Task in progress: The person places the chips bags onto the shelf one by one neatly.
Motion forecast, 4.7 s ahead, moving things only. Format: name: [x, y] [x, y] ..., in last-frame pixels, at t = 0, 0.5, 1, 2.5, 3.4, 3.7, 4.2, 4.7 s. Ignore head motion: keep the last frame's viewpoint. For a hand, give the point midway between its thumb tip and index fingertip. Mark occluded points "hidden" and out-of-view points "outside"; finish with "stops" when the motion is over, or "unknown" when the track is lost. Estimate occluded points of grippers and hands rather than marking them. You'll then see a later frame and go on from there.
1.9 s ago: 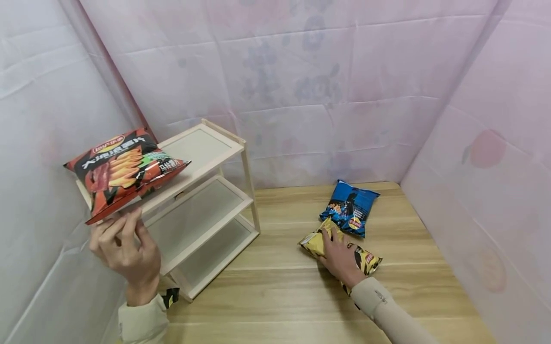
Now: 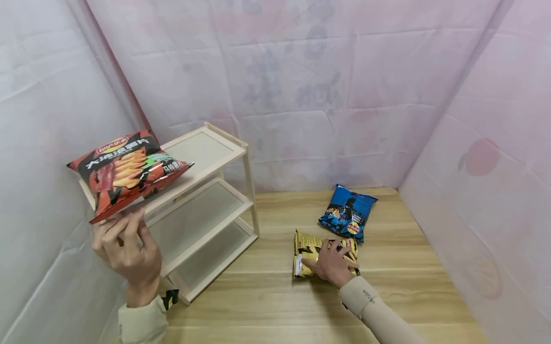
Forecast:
yellow and black chips bag: [325, 257] [325, 254] [324, 251] [321, 260] [317, 256] stops
right hand: [324, 253] [325, 250] [323, 248] [317, 253] [315, 255] [314, 255] [316, 258] [321, 275]

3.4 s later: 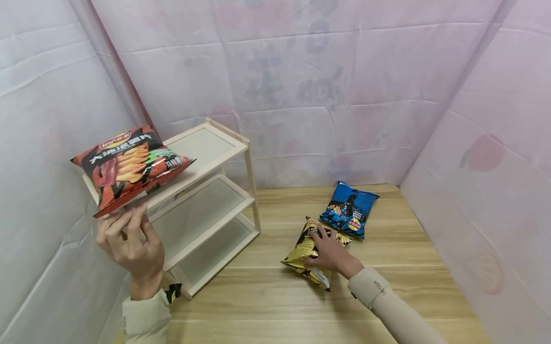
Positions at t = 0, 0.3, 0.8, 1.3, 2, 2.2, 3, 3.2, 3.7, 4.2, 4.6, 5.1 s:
yellow and black chips bag: [318, 252] [317, 254] [317, 257] [315, 255] [313, 251] [314, 251] [315, 249] [315, 248] [316, 244] [310, 236] [308, 232] [314, 241]
right hand: [316, 251] [315, 251] [317, 254] [322, 271] [321, 260] [318, 262] [313, 266] [313, 266] [314, 262] [314, 249] [321, 241] [329, 253]

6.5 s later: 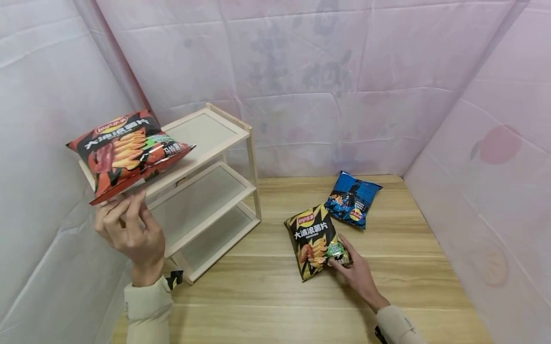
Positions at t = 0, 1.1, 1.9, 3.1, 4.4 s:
right hand: [345, 251] [344, 249] [322, 261] [320, 259] [327, 251]

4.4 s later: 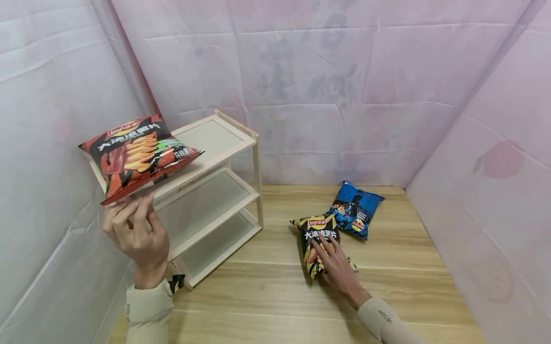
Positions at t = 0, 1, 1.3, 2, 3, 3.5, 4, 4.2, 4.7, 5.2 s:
yellow and black chips bag: [321, 246] [322, 238] [322, 236] [324, 229] [323, 223] [324, 219] [324, 216] [325, 215] [323, 211] [323, 209]
right hand: [328, 259] [330, 252] [332, 250] [333, 244] [329, 237] [328, 234] [329, 231] [328, 229] [329, 226] [327, 223]

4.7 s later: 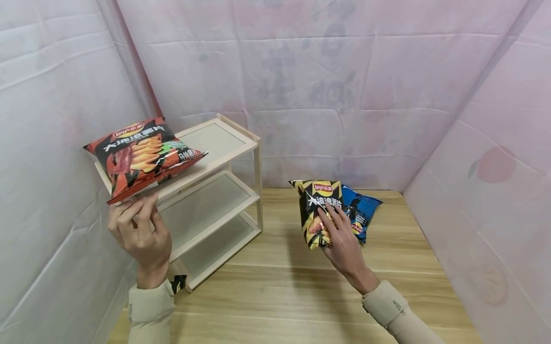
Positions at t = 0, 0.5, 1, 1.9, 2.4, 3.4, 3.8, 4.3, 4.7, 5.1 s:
yellow and black chips bag: [323, 213] [322, 210] [322, 207] [323, 199] [325, 194] [316, 172] [312, 168] [310, 161] [307, 157] [301, 150]
right hand: [328, 228] [326, 225] [327, 222] [329, 214] [329, 209] [322, 187] [318, 181] [316, 176] [311, 173] [306, 166]

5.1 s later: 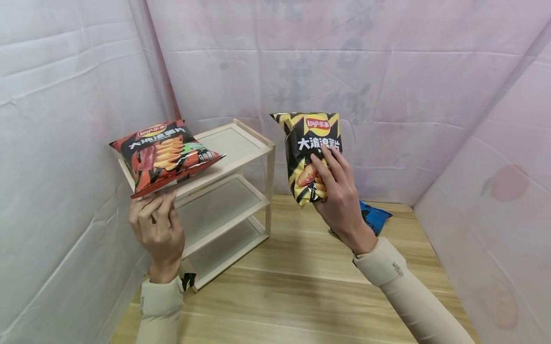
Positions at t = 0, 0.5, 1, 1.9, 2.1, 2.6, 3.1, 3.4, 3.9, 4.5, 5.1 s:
yellow and black chips bag: [315, 157] [297, 140] [283, 133] [258, 134] [253, 137] [246, 139] [241, 135] [240, 136] [240, 135] [241, 134] [231, 130]
right hand: [319, 172] [301, 155] [286, 148] [265, 149] [262, 151] [255, 150] [248, 147] [248, 148] [254, 140] [256, 134] [244, 135]

